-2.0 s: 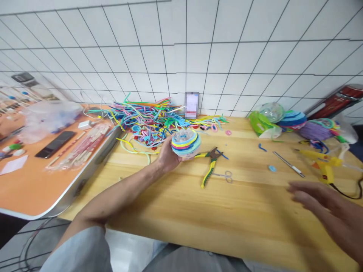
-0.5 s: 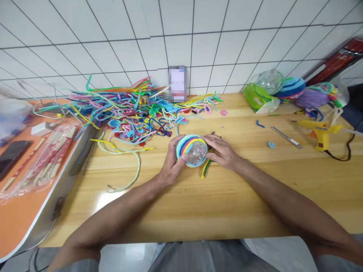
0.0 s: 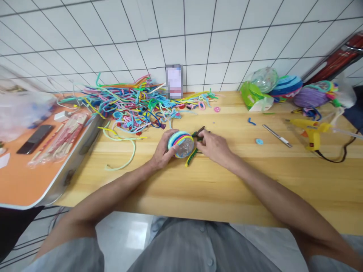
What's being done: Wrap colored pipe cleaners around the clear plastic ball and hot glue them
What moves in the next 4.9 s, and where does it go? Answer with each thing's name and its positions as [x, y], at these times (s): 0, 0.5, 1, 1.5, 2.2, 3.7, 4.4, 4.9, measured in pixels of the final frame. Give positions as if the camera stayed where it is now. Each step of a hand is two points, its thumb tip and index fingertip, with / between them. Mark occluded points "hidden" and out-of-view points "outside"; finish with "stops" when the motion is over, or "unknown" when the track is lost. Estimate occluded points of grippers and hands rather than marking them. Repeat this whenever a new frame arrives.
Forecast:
clear plastic ball wrapped in colored pipe cleaners: [181, 144] [183, 145] [189, 141] [190, 139] [190, 138] [189, 136] stops
pliers with yellow and black handles: [196, 142] [197, 137] [185, 119] stops
left hand: [177, 145]/[177, 131] [179, 148]/[179, 132] [187, 147]/[186, 127] [190, 150]/[185, 129] [188, 146]/[186, 125] [186, 147]/[185, 122] stops
right hand: [196, 141]/[197, 136] [200, 142]/[195, 136] [195, 152]/[190, 134] [195, 150]/[197, 129] [194, 150]/[196, 129] [192, 150]/[198, 125] [195, 144]/[198, 121] [190, 140]/[189, 124]

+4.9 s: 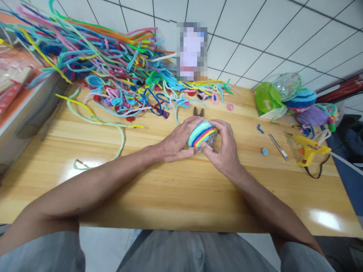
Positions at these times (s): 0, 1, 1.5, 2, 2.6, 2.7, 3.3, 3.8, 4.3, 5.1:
yellow hot glue gun: [309, 147] [309, 147] hidden hidden [242, 142] [240, 143] [240, 143] [245, 141] stops
left hand: [198, 152]/[206, 121] [200, 144]/[201, 117] [201, 142]/[203, 115] stops
right hand: [202, 142]/[207, 123] [298, 146]/[322, 162] unknown

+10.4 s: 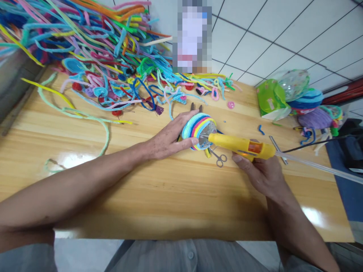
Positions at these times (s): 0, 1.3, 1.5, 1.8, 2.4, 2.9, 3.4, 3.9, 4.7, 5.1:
yellow hot glue gun: [244, 146] [272, 147] [295, 147] [322, 155] [308, 155] stops
small metal scissors: [218, 158] [218, 158] [218, 158] [218, 158] [218, 158] [216, 155] [239, 151] [216, 138] [214, 136] [213, 135]
right hand: [232, 155]/[227, 149] [259, 155]/[251, 157] [274, 151]/[266, 149] [307, 151]/[304, 154] [286, 167]/[294, 166] [216, 155]/[217, 156] [238, 153]/[239, 155] [221, 139]/[218, 142] [219, 137]/[215, 143] [219, 137]/[215, 143]

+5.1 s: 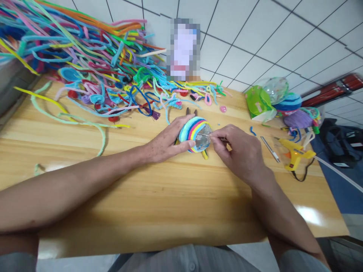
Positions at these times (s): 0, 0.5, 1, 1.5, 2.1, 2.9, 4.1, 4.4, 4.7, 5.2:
small metal scissors: [209, 136] [209, 137] [209, 136] [209, 145] [207, 146] [206, 146] [205, 143] stops
left hand: [193, 146]/[197, 116] [192, 147]/[198, 120] [194, 145]/[200, 132] stops
right hand: [215, 138]/[211, 144] [214, 138]/[211, 144] [214, 138]/[211, 144] [216, 145]/[213, 152] [214, 144]/[213, 153] [214, 145]/[212, 152] [210, 144]/[208, 150] [210, 143]/[207, 150] stops

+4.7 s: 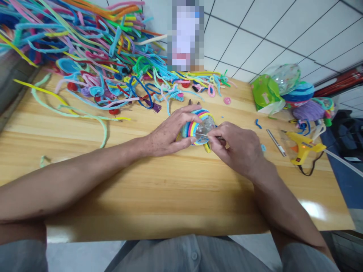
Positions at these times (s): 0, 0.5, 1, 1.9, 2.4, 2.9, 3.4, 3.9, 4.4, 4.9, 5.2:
right hand: [212, 136]/[210, 143] [212, 134]/[209, 140] [212, 135]/[209, 141] [213, 141]/[204, 141] stops

